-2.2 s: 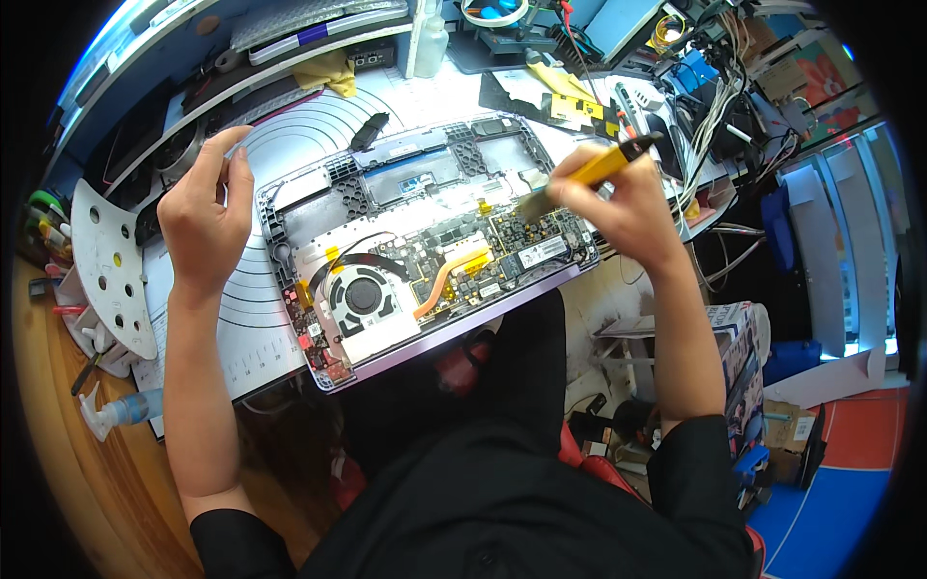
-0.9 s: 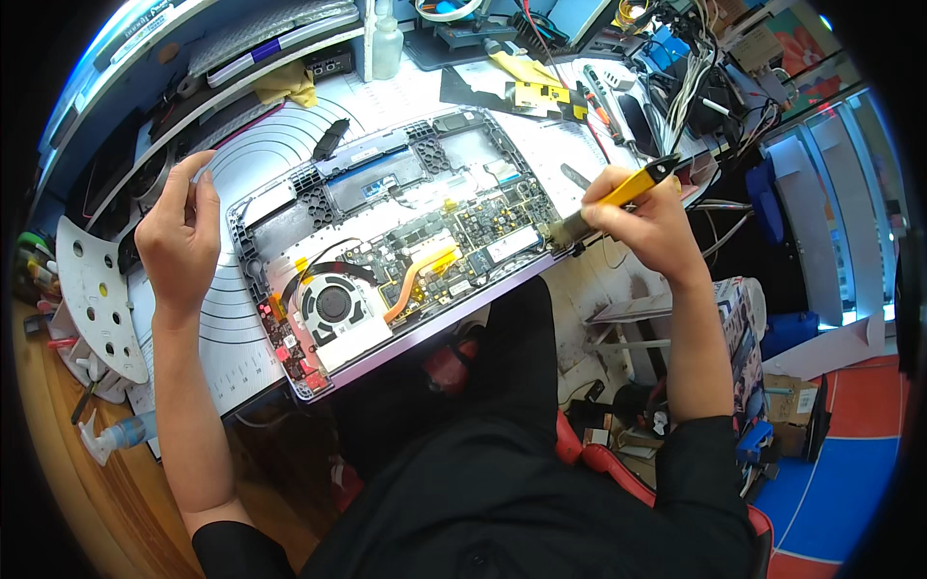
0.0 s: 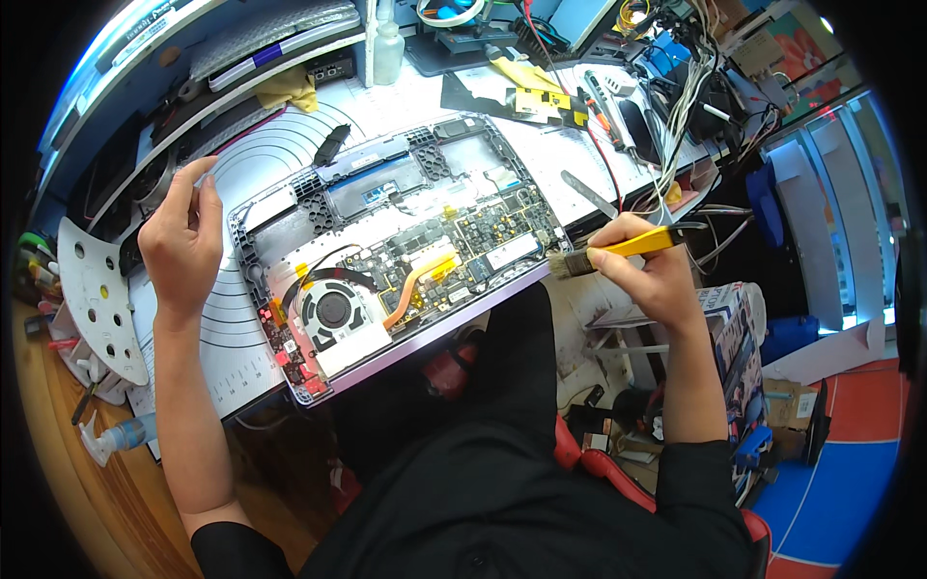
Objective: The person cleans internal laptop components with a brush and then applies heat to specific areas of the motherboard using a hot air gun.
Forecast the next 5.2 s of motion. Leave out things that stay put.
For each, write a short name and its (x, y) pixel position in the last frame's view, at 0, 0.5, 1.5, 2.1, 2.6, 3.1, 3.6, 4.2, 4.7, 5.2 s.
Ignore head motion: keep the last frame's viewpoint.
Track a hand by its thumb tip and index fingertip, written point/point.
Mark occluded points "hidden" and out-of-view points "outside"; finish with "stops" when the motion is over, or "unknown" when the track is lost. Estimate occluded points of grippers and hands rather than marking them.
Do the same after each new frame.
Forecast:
yellow-handled brush: (626, 249) (597, 179) (467, 211) (405, 228) (411, 245) (460, 278) (505, 309) (534, 313) (566, 252) (492, 238)
right hand: (599, 246)/(603, 241) (571, 187)/(573, 182) (441, 231)/(456, 226) (388, 244)/(406, 236) (386, 266)/(395, 255) (434, 309)/(438, 293) (463, 320)/(468, 310) (498, 311)/(498, 298) (517, 271)/(517, 257) (466, 243)/(472, 235)

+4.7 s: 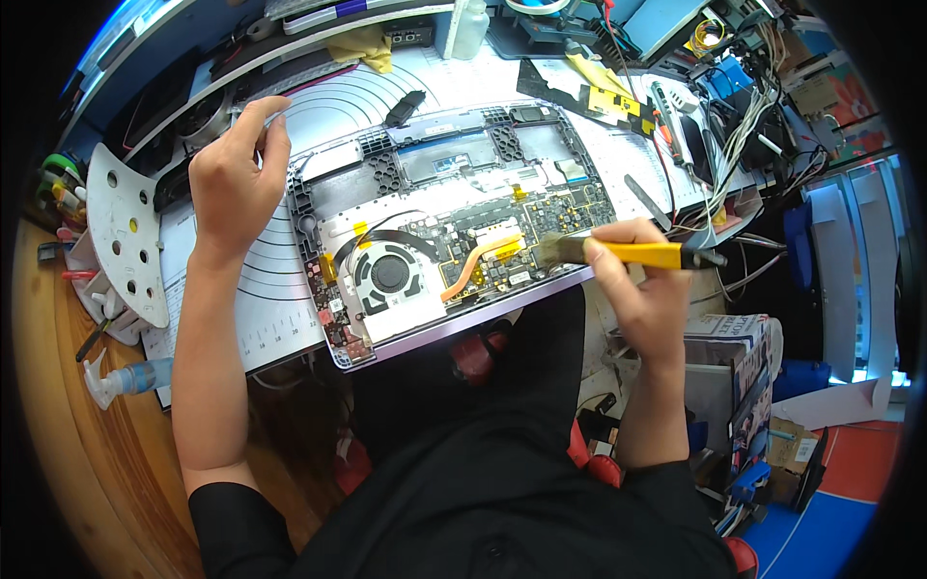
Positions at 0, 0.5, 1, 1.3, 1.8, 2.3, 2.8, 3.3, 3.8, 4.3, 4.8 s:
yellow-handled brush: (629, 253) (564, 228) (512, 186) (487, 208) (406, 225) (345, 286) (363, 254) (342, 171) (364, 144) (494, 206) (519, 192)
right hand: (579, 264)/(581, 251) (537, 228)/(544, 221) (481, 209)/(492, 200) (459, 219)/(468, 213) (362, 283)/(385, 268) (338, 343)/(344, 312) (331, 308)/(335, 286) (315, 236)/(349, 215) (330, 205)/(371, 185) (445, 239)/(455, 234) (471, 194)/(471, 181)

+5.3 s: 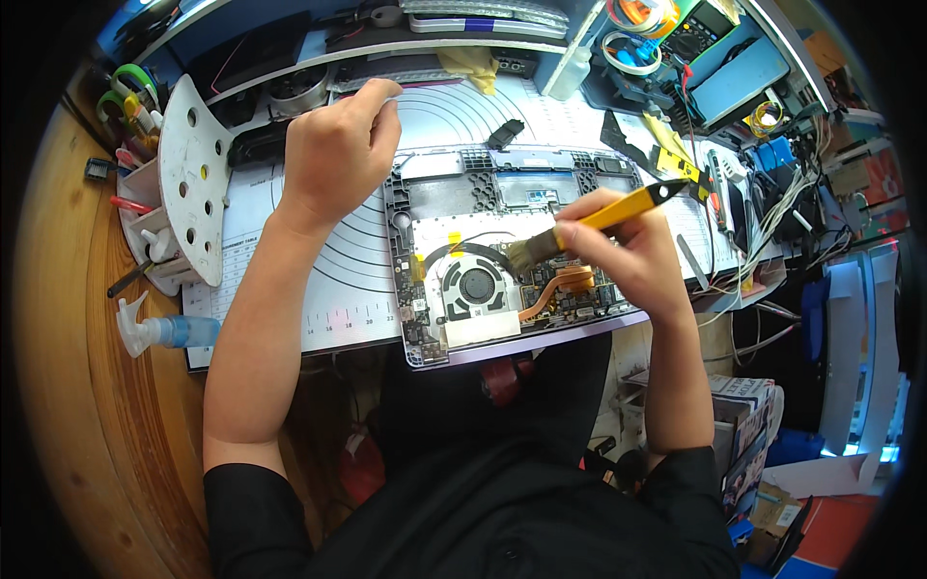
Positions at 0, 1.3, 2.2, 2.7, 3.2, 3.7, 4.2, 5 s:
yellow-handled brush: (597, 223) (466, 170) (638, 211) (668, 236) (702, 265) (698, 255) (693, 247) (711, 260)
left hand: (389, 107)/(398, 97) (358, 103)/(357, 96) (360, 107)/(356, 107) (351, 110)/(348, 107) stops
right hand: (577, 214)/(573, 208) (421, 213)/(426, 201) (621, 204)/(617, 201) (658, 232)/(654, 227) (677, 262)/(681, 255) (674, 255)/(675, 251) (674, 243)/(672, 244) (694, 260)/(694, 261)

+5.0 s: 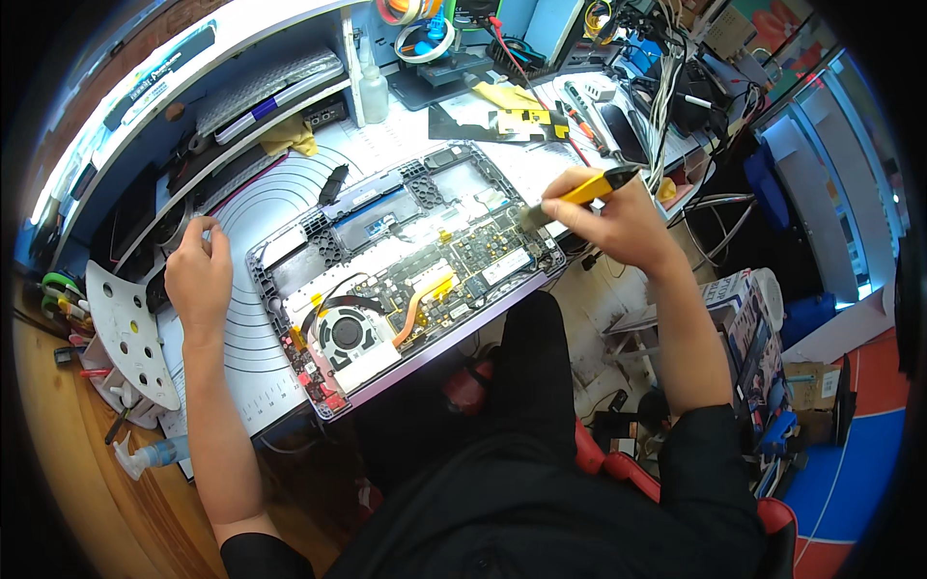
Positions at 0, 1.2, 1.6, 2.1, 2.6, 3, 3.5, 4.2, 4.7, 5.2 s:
yellow-handled brush: (577, 197) (640, 209) (628, 144) (571, 121) stops
black hot air gun: hidden hidden hidden (711, 118) (711, 118) (726, 126) (713, 123) (730, 122) (730, 122) (740, 91)
left hand: (214, 229)/(213, 228) (212, 230)/(211, 226) (212, 230)/(209, 225) (191, 237)/(192, 229) (160, 255)/(159, 238) (152, 257)/(147, 238) (144, 265)/(139, 249) (157, 253)/(156, 236) (165, 246)/(165, 231) (178, 242)/(181, 228)
right hand: (559, 206)/(562, 206) (612, 212)/(610, 205) (617, 146)/(615, 133) (671, 123)/(672, 114) (689, 134)/(690, 126) (685, 133)/(685, 125) (685, 131)/(688, 125) (695, 128)/(692, 123) (726, 138)/(714, 137) (745, 91)/(742, 95)

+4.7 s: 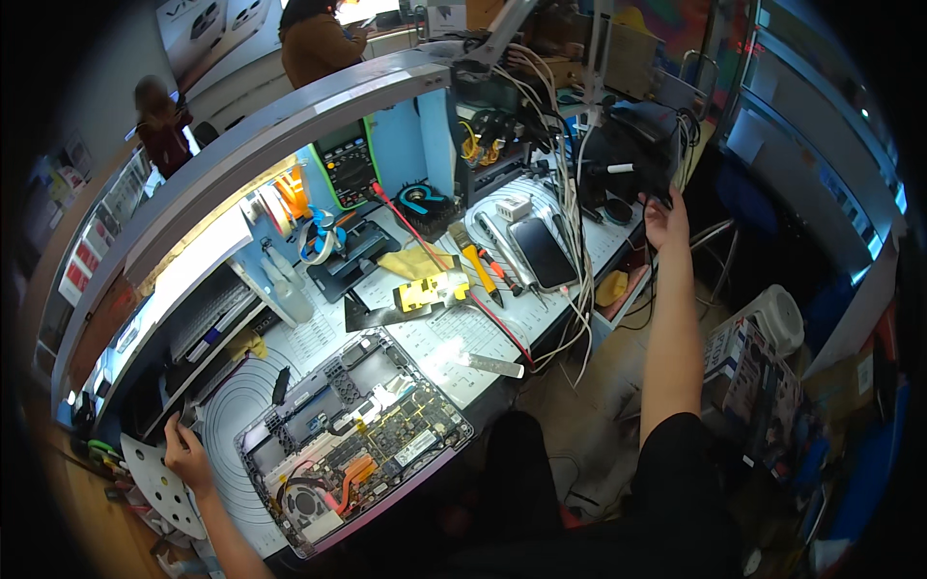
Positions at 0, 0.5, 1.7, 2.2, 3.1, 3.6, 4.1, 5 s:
black hot air gun: (655, 179) (649, 140) (241, 533) (255, 532) (217, 537) (219, 521) (249, 501) (229, 522)
left hand: (174, 425)/(171, 413) (182, 426)/(181, 415) (188, 416)/(188, 406) (191, 415)/(191, 404) (191, 416)/(191, 405) (199, 422)/(198, 413) (193, 418)/(194, 408) (192, 416)/(194, 406)
right hand: (670, 186)/(659, 189) (668, 125)/(669, 130) (461, 354)/(490, 319) (479, 381)/(484, 379) (455, 353)/(459, 349) (439, 328)/(451, 314) (390, 322)/(403, 314) (384, 331)/(397, 322)

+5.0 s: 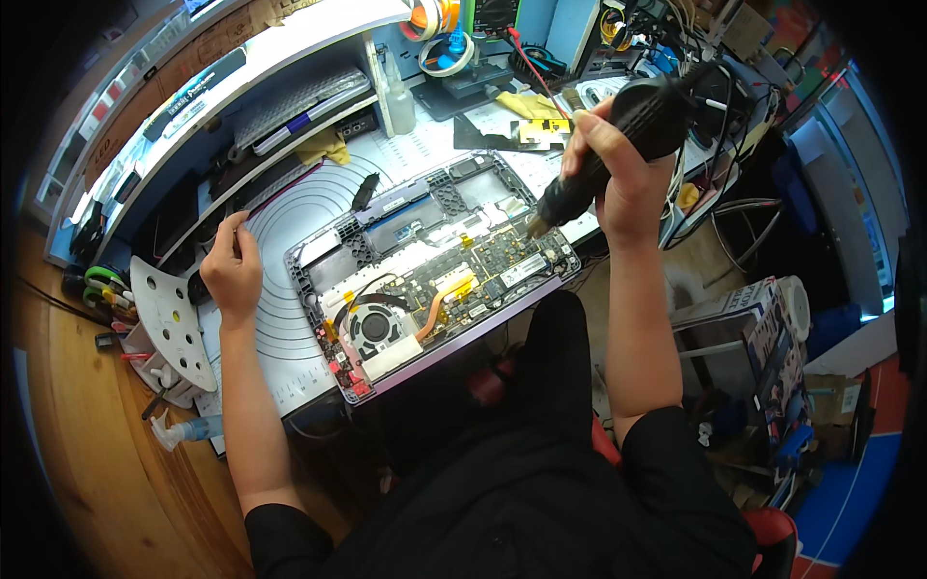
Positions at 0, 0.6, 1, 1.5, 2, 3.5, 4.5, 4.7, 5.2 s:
black hot air gun: (608, 152) (620, 183) (617, 182) (657, 198) (678, 221) (624, 276) (659, 237) (679, 234) (678, 222)
right hand: (580, 121)/(589, 119) (580, 158)/(594, 158) (581, 157)/(594, 155) (624, 172)/(634, 175) (659, 189)/(661, 188) (667, 254)/(658, 222) (701, 214)/(696, 192) (705, 211)/(709, 195) (685, 196)/(697, 181)

